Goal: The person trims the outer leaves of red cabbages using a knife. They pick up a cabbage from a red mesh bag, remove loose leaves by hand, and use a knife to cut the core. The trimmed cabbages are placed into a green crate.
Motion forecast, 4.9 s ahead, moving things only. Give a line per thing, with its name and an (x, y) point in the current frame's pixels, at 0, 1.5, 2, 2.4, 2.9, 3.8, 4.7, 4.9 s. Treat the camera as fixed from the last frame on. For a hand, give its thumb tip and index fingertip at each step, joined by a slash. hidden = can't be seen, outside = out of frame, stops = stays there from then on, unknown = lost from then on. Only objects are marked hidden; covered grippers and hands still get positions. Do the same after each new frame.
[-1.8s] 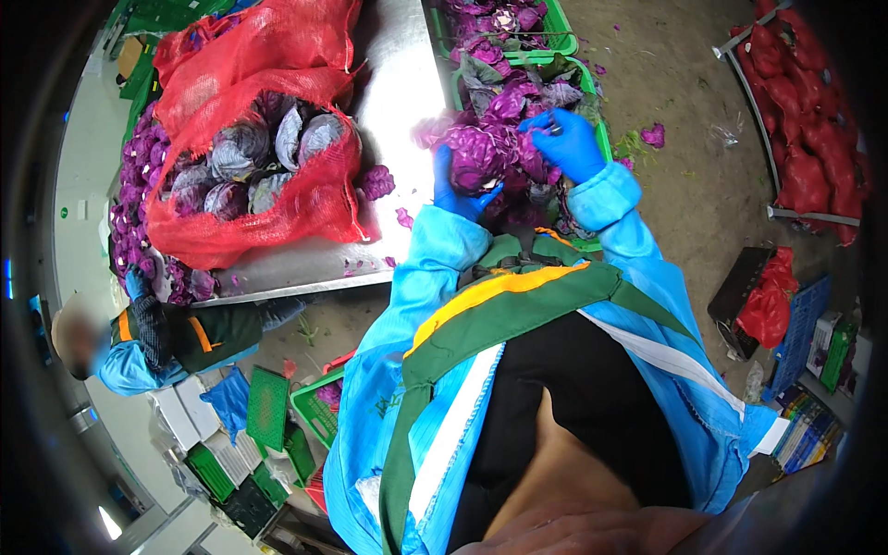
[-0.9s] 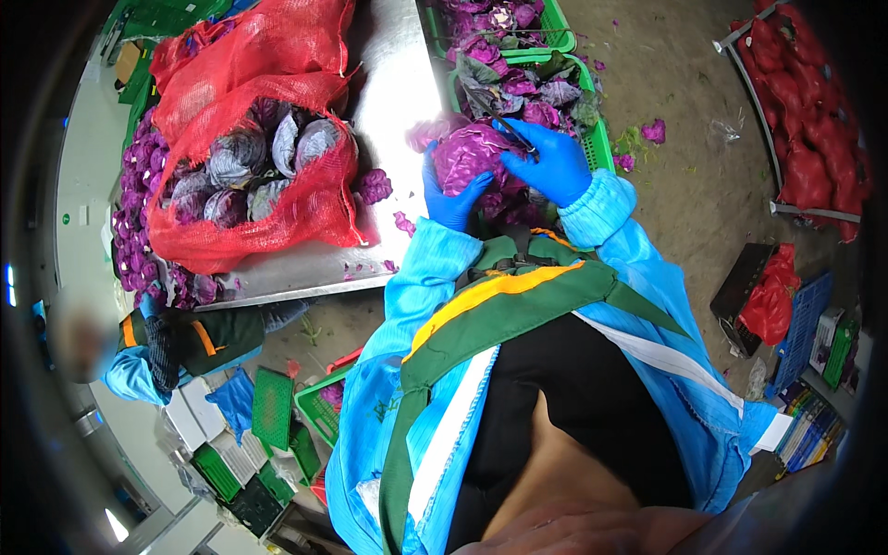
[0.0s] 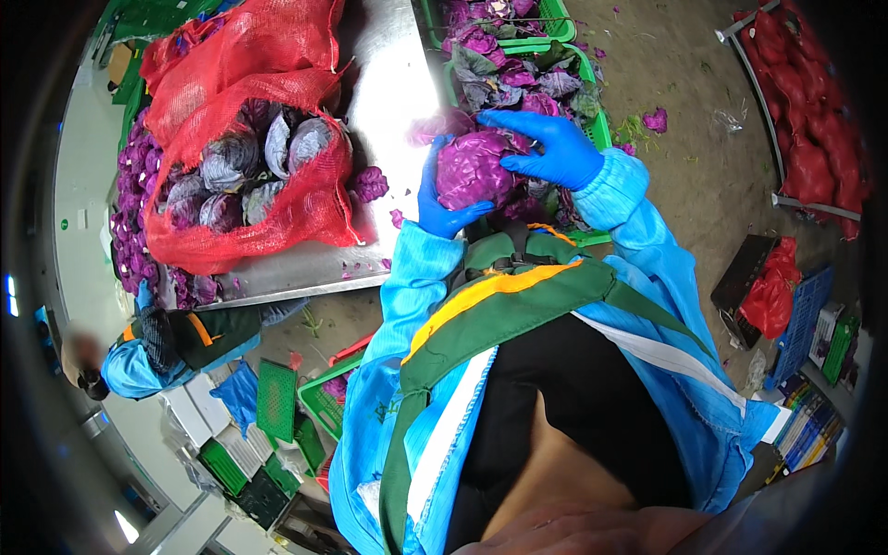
red cabbage: (475, 171) (465, 176) (473, 185) (451, 192) (459, 165) (446, 166) (452, 184) (460, 174)
curved knife with wooden handle: (524, 143) (534, 145) (516, 148) (542, 115) (531, 132) hidden hidden hidden
left hand: (486, 209)/(441, 141) (476, 201)/(432, 147) (469, 217)/(443, 150) (449, 202)/(442, 148) (422, 184)/(424, 151) (401, 170)/(444, 148) (402, 212)/(439, 160) (417, 172)/(454, 148)
right hand: (509, 157)/(495, 114) (527, 156)/(515, 136) (511, 168)/(488, 140) (529, 133)/(523, 105) (506, 148)/(506, 136) (504, 172)/(487, 131) (536, 124)/(547, 96) (505, 171)/(500, 120)

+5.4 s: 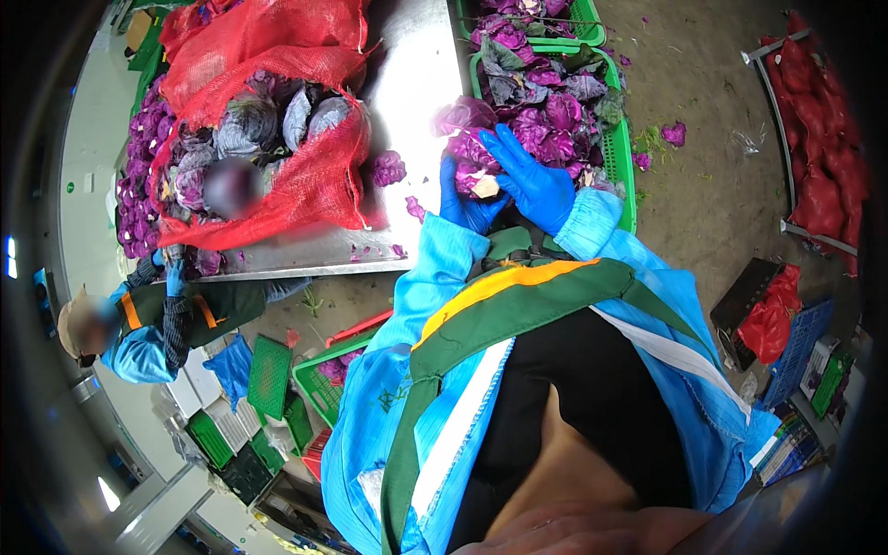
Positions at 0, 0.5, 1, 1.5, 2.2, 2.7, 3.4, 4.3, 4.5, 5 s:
red cabbage: (476, 164) (496, 167) (482, 162) (487, 164) (495, 166) (493, 178) (500, 181) (493, 186) (499, 185) (502, 180)
curved knife with wooden handle: hidden (549, 145) (532, 129) (515, 139) (525, 131) (551, 131) (538, 140) (579, 127) (545, 148) (552, 139)
left hand: (447, 157)/(483, 145) (494, 206)/(458, 132) (511, 208)/(451, 132) (513, 193)/(463, 143) (501, 193)/(471, 146) (485, 205)/(469, 147) (514, 216)/(484, 154) (507, 216)/(476, 157) (515, 213)/(482, 157) (522, 213)/(489, 161)
right hand: (505, 174)/(495, 135) (548, 141)/(538, 128) (514, 168)/(514, 123) (525, 168)/(516, 136) (530, 152)/(528, 138) (538, 135)/(534, 119) (527, 154)/(525, 153) (551, 140)/(546, 135) (532, 158)/(526, 152) (533, 157)/(529, 154)

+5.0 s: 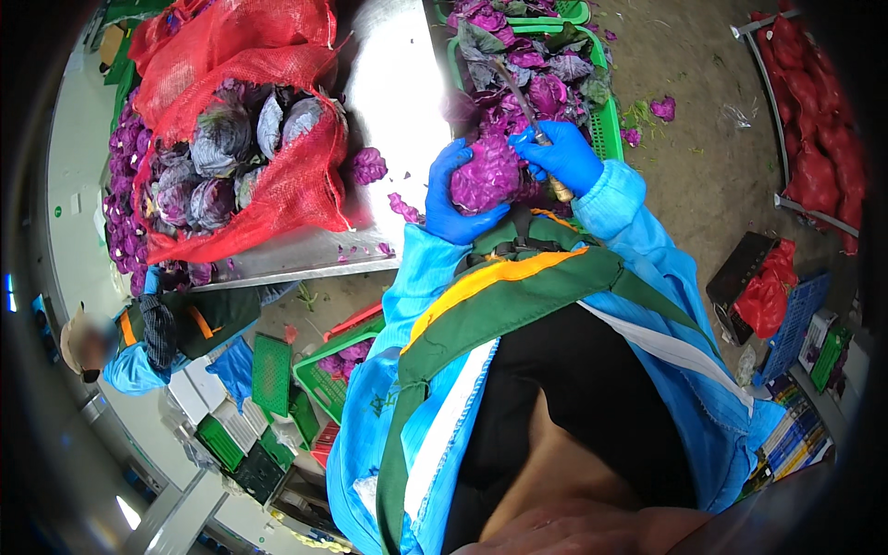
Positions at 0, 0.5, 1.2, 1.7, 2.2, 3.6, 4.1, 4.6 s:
red cabbage: (484, 175) (485, 178) (487, 178) (487, 181) (493, 180) (488, 227) (353, 277) (113, 191)
curved knife with wooden handle: (536, 129) (534, 136) (549, 132) (534, 148) (554, 136) (499, 206) (544, 184) (453, 186)
left hand: (507, 208)/(469, 157) (505, 209)/(477, 160) (509, 208)/(472, 156) (502, 210)/(481, 162) (509, 216)/(483, 163) (489, 241)/(465, 197) (319, 285)/(351, 223) (110, 221)/(115, 191)
right hand: (516, 149)/(512, 145) (517, 151)/(510, 147) (526, 153)/(517, 143) (516, 163)/(507, 152) (533, 152)/(524, 146) (531, 210)/(499, 182) (530, 184)/(523, 172) (448, 183)/(449, 167)

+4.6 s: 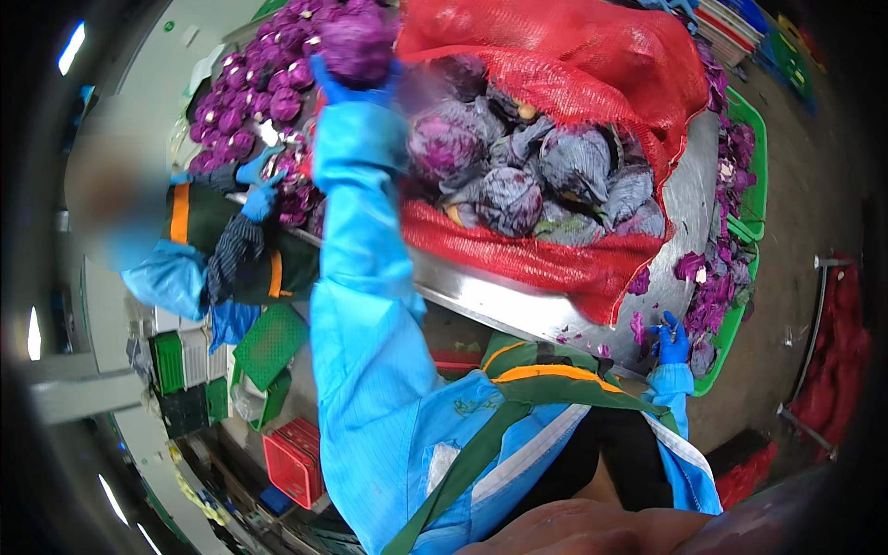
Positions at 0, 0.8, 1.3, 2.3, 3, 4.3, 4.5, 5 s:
red cabbage: (447, 144) (447, 144) (451, 171) (677, 317) (675, 306) (671, 315) (657, 305) (682, 309)
curved knife with wooden handle: (663, 330) (557, 133) (511, 102) (697, 349) (674, 312) (666, 303) (655, 306) (722, 347)
left hand: (318, 73)/(349, 47) (390, 138)/(369, 130) (434, 207)/(424, 178) (668, 321)/(679, 278) (677, 306)/(679, 264) (674, 316)/(670, 269) (655, 321)/(631, 273) (666, 301)/(669, 269)
right hand: (663, 327)/(666, 314) (537, 124)/(530, 115) (492, 168)/(503, 122) (690, 365)/(702, 344) (670, 328)/(674, 325) (654, 324)/(657, 311) (643, 330)/(645, 318) (717, 355)/(712, 343)

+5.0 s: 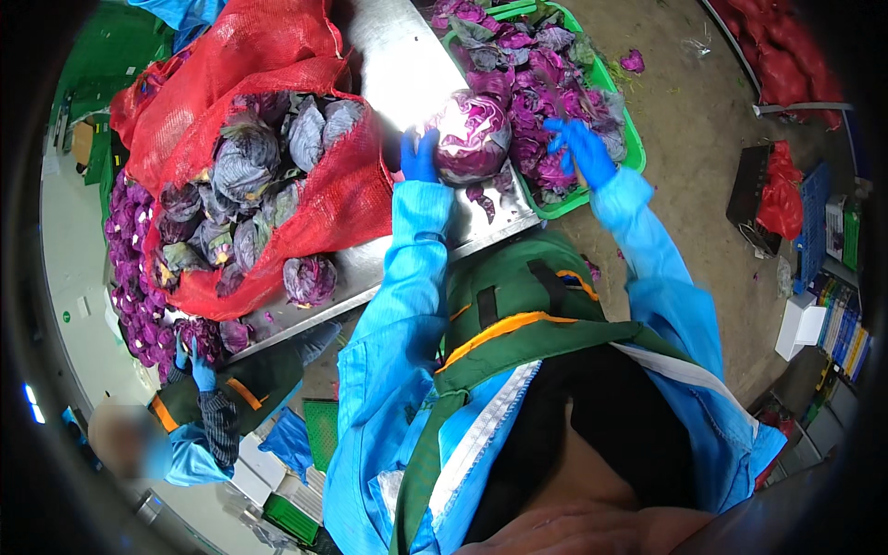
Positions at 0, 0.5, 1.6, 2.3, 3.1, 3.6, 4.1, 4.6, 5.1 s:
red cabbage: (469, 136) (466, 132) (453, 146) (457, 143) (459, 136) (462, 125) (459, 127) (465, 127) (469, 134)
curved knife with wooden handle: (562, 118) (542, 210) (530, 165) (521, 128) (493, 110) (524, 91) (481, 91) (491, 88) (500, 86)
left hand: (445, 148)/(423, 121) (438, 123)/(419, 109) (429, 145)/(402, 136) (448, 135)/(406, 111) (457, 127)/(422, 119) (462, 116)/(421, 97) (464, 125)/(420, 105) (463, 126)/(422, 110) (467, 140)/(431, 109)
right hand: (563, 129)/(550, 125) (543, 216)/(538, 209) (537, 183)/(534, 179) (549, 142)/(545, 138) (499, 127)/(500, 99) (530, 113)/(538, 78) (494, 111)/(488, 75) (519, 77)/(515, 43) (500, 102)/(496, 93)

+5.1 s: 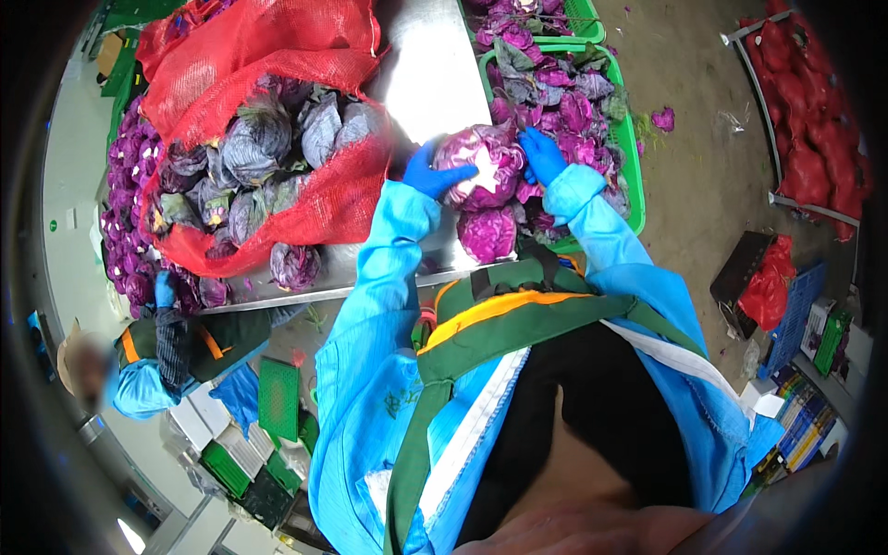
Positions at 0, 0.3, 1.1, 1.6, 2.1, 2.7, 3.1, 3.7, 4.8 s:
curved knife with wooden handle: (524, 125) (532, 122) (550, 116) hidden hidden hidden hidden hidden hidden
left hand: (474, 177)/(450, 134) (478, 166)/(432, 130) (462, 170)/(451, 122) (489, 171)/(429, 121) (491, 163)/(437, 117) (491, 180)/(460, 116) (500, 156)/(433, 131) (512, 189)/(475, 128) (509, 214)/(466, 144)
right hand: (519, 142)/(519, 130) (524, 149)/(530, 111) (530, 138)/(536, 139) (510, 164)/(510, 123) (514, 154)/(508, 118) (517, 117)/(517, 118) (548, 130)/(550, 106) (514, 110)/(515, 100) (521, 160)/(521, 120)

